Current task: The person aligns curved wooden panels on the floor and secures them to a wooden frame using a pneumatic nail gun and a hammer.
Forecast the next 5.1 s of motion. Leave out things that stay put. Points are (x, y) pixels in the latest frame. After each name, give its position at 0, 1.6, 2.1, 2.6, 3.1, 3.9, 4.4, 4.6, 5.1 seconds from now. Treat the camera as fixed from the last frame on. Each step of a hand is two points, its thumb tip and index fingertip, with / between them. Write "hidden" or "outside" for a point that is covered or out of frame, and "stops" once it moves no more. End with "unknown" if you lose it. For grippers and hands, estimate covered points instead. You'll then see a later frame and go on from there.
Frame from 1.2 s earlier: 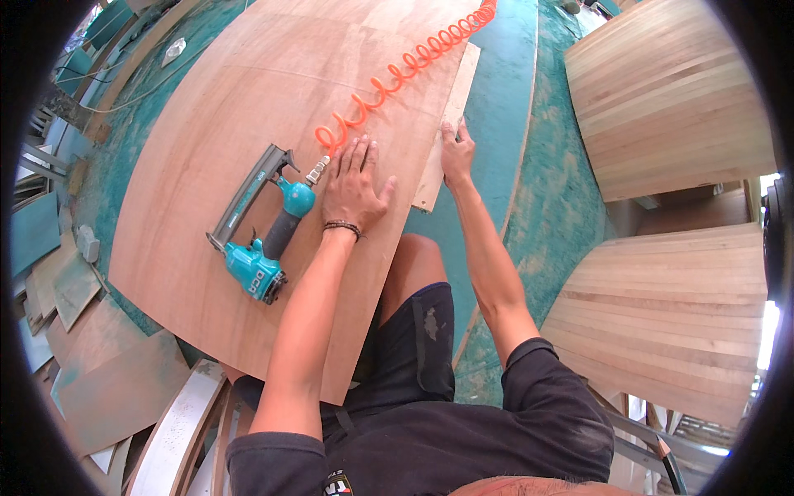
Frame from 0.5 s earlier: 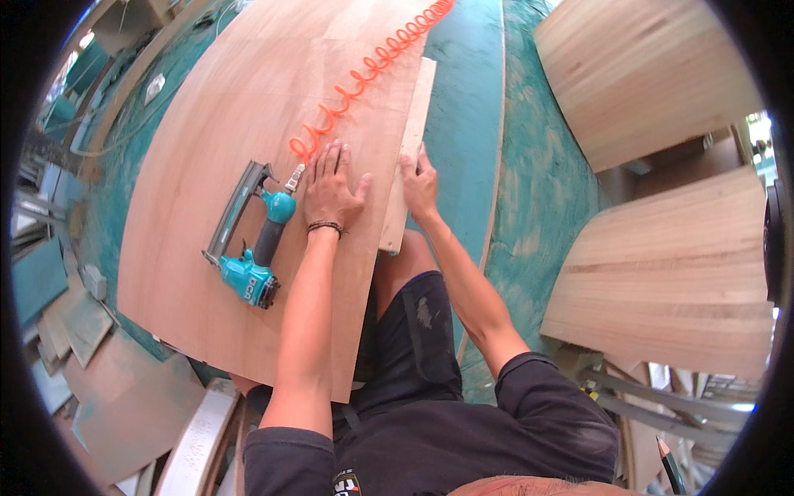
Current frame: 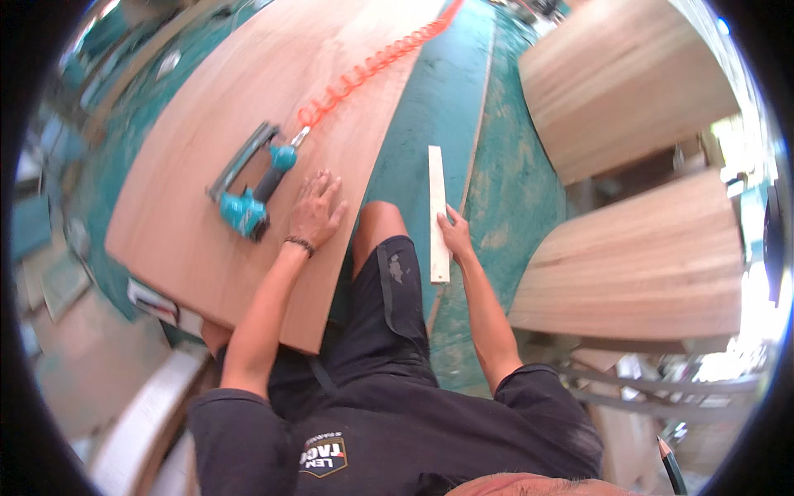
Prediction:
teal pneumatic nail gun: (253, 186) (279, 228) (430, 222) (436, 242) (440, 257) (439, 257) (416, 250) (407, 249) (406, 254)
orange coiled air hose: (375, 64) (369, 110) (430, 128) (463, 178) hidden hidden (461, 151) (460, 143) (473, 149)
long thin wooden strip: (438, 213) (431, 232) stops
right hand: (438, 213)/(444, 203) (289, 199)/(250, 193) (449, 234)/(425, 218) (436, 252)/(403, 251) (447, 253)/(429, 245) (445, 255)/(426, 248) (429, 259)/(405, 256) (421, 264)/(398, 263) (412, 265)/(389, 269)

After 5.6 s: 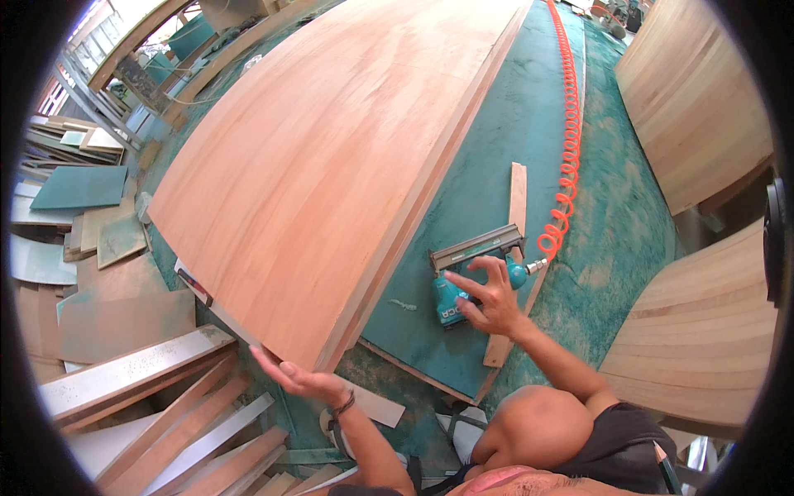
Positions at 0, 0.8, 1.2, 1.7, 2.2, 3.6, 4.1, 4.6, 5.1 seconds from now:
teal pneumatic nail gun: (474, 278) (474, 278) (474, 278) (474, 278) (484, 269) (346, 148) (340, 149) stops
orange coiled air hose: (571, 149) (571, 149) (571, 149) (571, 149) (553, 104) (467, 56) (454, 45) (457, 54) (458, 57)
left hand: (275, 366)/(258, 345) (230, 216)/(208, 205) (228, 219)/(207, 209) (234, 188)/(205, 186) (237, 176)/(211, 174) (238, 180)/(216, 176) (234, 183)/(211, 178) (238, 178)/(215, 174) (239, 192)/(217, 184)
right hand: (463, 302)/(453, 273) (350, 303)/(351, 256) (328, 287)/(330, 245) (454, 291)/(463, 253) (511, 294)/(497, 264) (353, 175)/(327, 117) (340, 178)/(333, 134) (341, 171)/(337, 128) (338, 169)/(331, 125)

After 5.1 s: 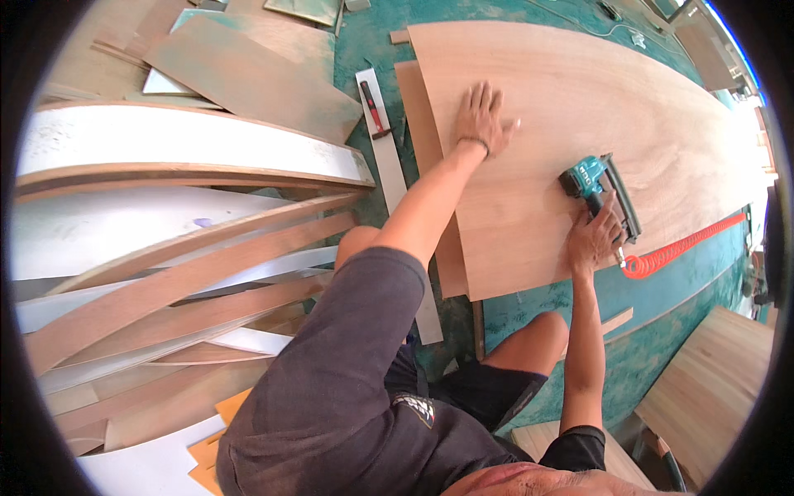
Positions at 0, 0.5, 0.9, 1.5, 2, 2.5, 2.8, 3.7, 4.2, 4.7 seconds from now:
teal pneumatic nail gun: (600, 192) (589, 297) (603, 447) (704, 290) hidden hidden hidden hidden hidden hidden
orange coiled air hose: (682, 244) (727, 280) hidden hidden hidden hidden hidden hidden hidden hidden
left hand: (515, 125)/(500, 92) (412, 303)/(399, 287) (244, 409)/(252, 408) (190, 244)/(196, 227) (157, 179)/(160, 159) (195, 109)/(194, 119) outside/(236, 10) outside unknown
right hand: (587, 207)/(615, 191) (593, 313)/(587, 279) (587, 468)/(601, 430) (692, 334)/(707, 233) unknown

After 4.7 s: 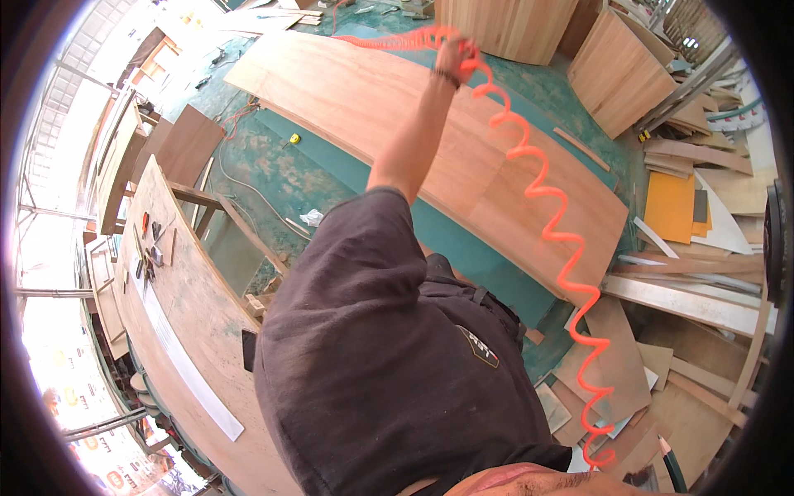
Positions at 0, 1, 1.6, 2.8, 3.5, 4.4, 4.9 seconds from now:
teal pneumatic nail gun: (675, 402) (545, 295) (468, 266) (466, 255) stops
orange coiled air hose: (527, 155) (397, 172) (415, 193) stops
left hand: (462, 35)/(467, 38) (394, 221)/(396, 206) (468, 224)/(477, 197) (476, 227)/(480, 197) stops
right hand: (651, 495)/(656, 478) (550, 300)/(550, 304) (478, 269)/(476, 271) (567, 282)/(575, 288) (599, 300)/(601, 311) (600, 303)/(601, 318) (599, 301)/(600, 312)

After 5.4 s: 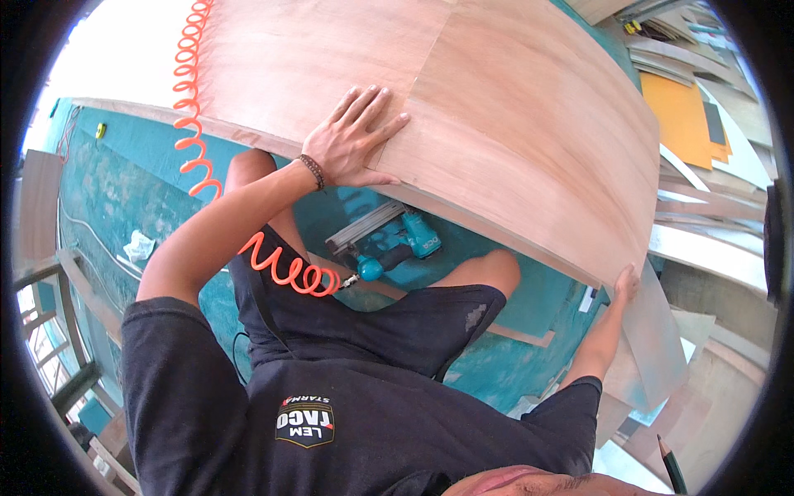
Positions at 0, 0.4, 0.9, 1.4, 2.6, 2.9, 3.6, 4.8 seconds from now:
left hand: (397, 180)/(408, 114) (404, 178)/(416, 113) (413, 183)/(425, 117) (387, 231)/(364, 151) outside outside (111, 452)/(105, 433) (28, 259)/(33, 258)
right hand: (631, 261)/(636, 277) (607, 241)/(622, 257) (577, 227)/(598, 236) (466, 218)/(480, 225) (358, 401)/(384, 337) (367, 461)/(386, 437) (88, 227)/(102, 230) unknown

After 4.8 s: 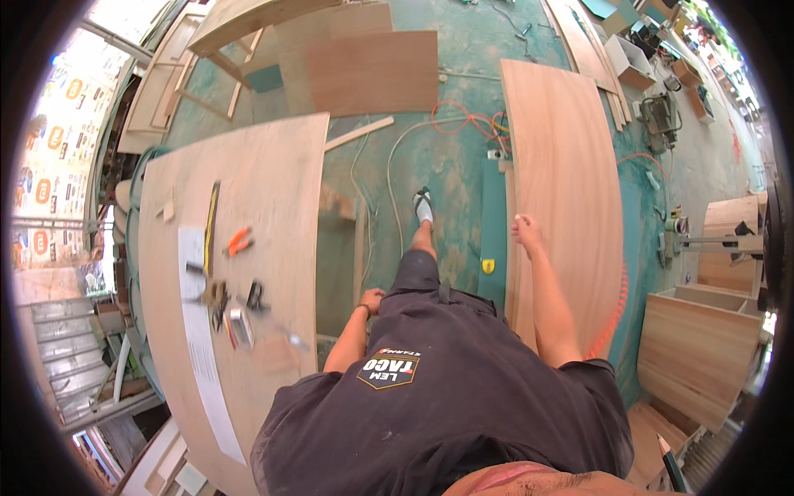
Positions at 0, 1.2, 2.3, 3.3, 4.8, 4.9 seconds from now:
green-handled hammer: hidden outside (532, 2) outside hidden hidden
left hand: (385, 297)/(385, 294) (433, 16)/(431, 19) outside outside outside outside
right hand: (515, 217)/(514, 220) (523, 23)/(523, 28) (524, 34)/(533, 37) (516, 15)/(519, 16) outside outside

